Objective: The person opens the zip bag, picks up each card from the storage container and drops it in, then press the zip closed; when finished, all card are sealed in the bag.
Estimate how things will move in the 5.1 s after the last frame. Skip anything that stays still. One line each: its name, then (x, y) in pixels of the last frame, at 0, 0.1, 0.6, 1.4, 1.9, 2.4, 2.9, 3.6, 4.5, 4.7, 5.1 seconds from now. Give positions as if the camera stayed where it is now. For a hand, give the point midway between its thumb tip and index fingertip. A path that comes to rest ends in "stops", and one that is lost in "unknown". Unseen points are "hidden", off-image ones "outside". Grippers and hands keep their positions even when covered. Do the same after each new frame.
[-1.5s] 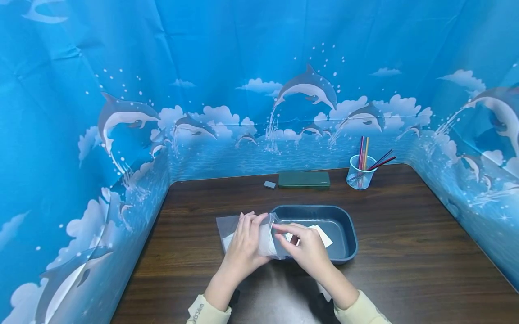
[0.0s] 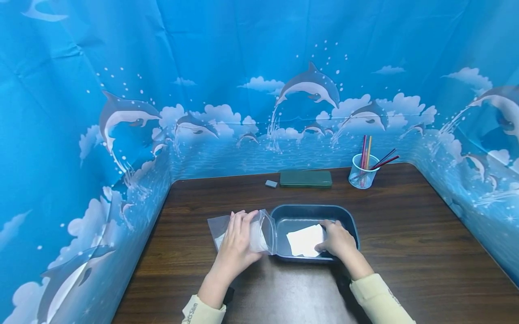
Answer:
white paper card: (307, 239) (306, 240) (307, 237) (302, 218) (292, 220) (286, 227) (276, 235) (267, 240) hidden hidden hidden
right hand: (312, 236) (311, 235) (314, 227) (311, 208) (305, 212) (297, 217) (283, 223) (267, 231) (310, 239) (310, 240) (312, 236)

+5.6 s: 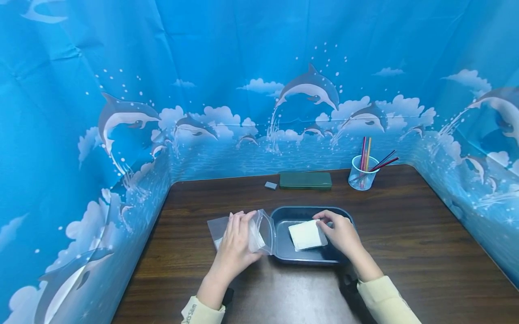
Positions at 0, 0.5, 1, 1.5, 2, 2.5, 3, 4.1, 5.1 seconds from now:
white paper card: (307, 234) (309, 232) (305, 237) (308, 226) (303, 220) (294, 229) (280, 233) (265, 238) hidden
right hand: (310, 221) (311, 219) (312, 228) (314, 218) (311, 208) (296, 216) (284, 220) (273, 227) (319, 243)

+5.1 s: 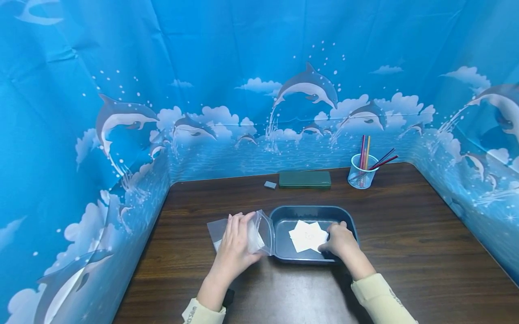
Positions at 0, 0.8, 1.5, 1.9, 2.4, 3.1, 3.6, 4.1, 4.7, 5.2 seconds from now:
white paper card: (310, 236) (309, 225) (296, 221) (284, 226) (277, 231) (269, 238) (260, 241) hidden hidden hidden
left hand: (253, 235) (252, 234) (253, 234) (254, 234) (259, 236) (263, 237) (262, 239) (253, 236) stops
right hand: (318, 242) (312, 218) (301, 207) (296, 211) (285, 217) (270, 229) (282, 226) (311, 230) (311, 234) (311, 237)

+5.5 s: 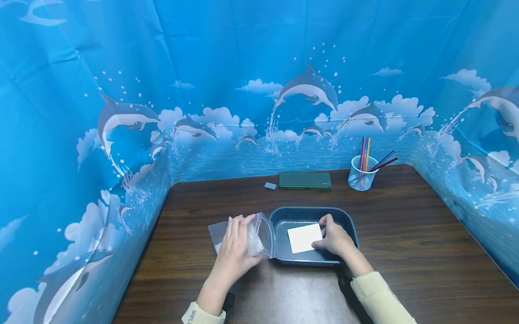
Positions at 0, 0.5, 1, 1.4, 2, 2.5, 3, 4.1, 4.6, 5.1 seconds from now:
clear plastic zip bag: (242, 238) (242, 238) (243, 237) (243, 237) (243, 236) (245, 236) (245, 237) (250, 240) (257, 229) (285, 235)
white paper card: (305, 238) (308, 239) (304, 227) (301, 218) (289, 226) (280, 230) (273, 234) (264, 244) (272, 248) (284, 255)
left hand: (254, 238) (253, 237) (254, 237) (254, 236) (254, 235) (256, 235) (257, 236) (264, 240) (261, 225) (263, 219)
right hand: (311, 234) (308, 222) (308, 213) (310, 207) (300, 213) (287, 220) (279, 223) (261, 238) (264, 234) (283, 218)

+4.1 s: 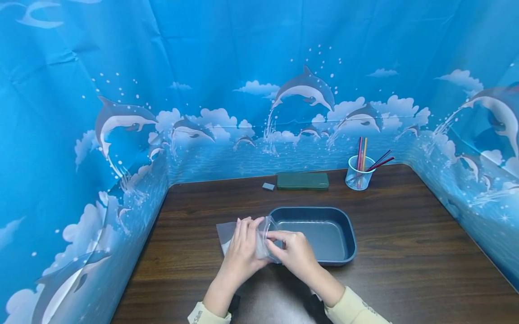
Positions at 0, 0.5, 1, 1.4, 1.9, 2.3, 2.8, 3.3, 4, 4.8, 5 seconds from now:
clear plastic zip bag: (248, 240) (255, 228) (282, 234) (284, 242) (283, 244) (283, 244) (282, 243) (278, 242) (270, 245) (241, 234) (239, 236)
white paper card: (261, 242) (270, 247) (281, 254) (290, 260) (290, 262) (290, 261) (290, 259) (288, 254) (282, 260) (256, 252) (252, 255)
left hand: (262, 240) (259, 225) (260, 218) (272, 224) (273, 226) (272, 226) (267, 226) (251, 226) (238, 230) (209, 209) (206, 207)
right hand: (259, 237) (262, 234) (281, 218) (279, 224) (279, 224) (276, 226) (279, 225) (286, 222) (286, 226) (266, 258) (261, 262)

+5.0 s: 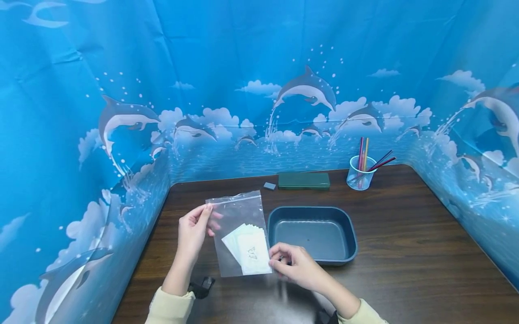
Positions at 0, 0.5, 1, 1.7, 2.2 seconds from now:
clear plastic zip bag: (240, 235) (237, 238) (235, 244) (238, 252) (240, 255)
white paper card: (253, 254) (247, 251) (242, 257) (245, 264) (245, 267)
left hand: (208, 206) (210, 213) (214, 217) (219, 224) (218, 227)
right hand: (262, 261) (255, 261) (250, 273) (254, 281) (254, 281)

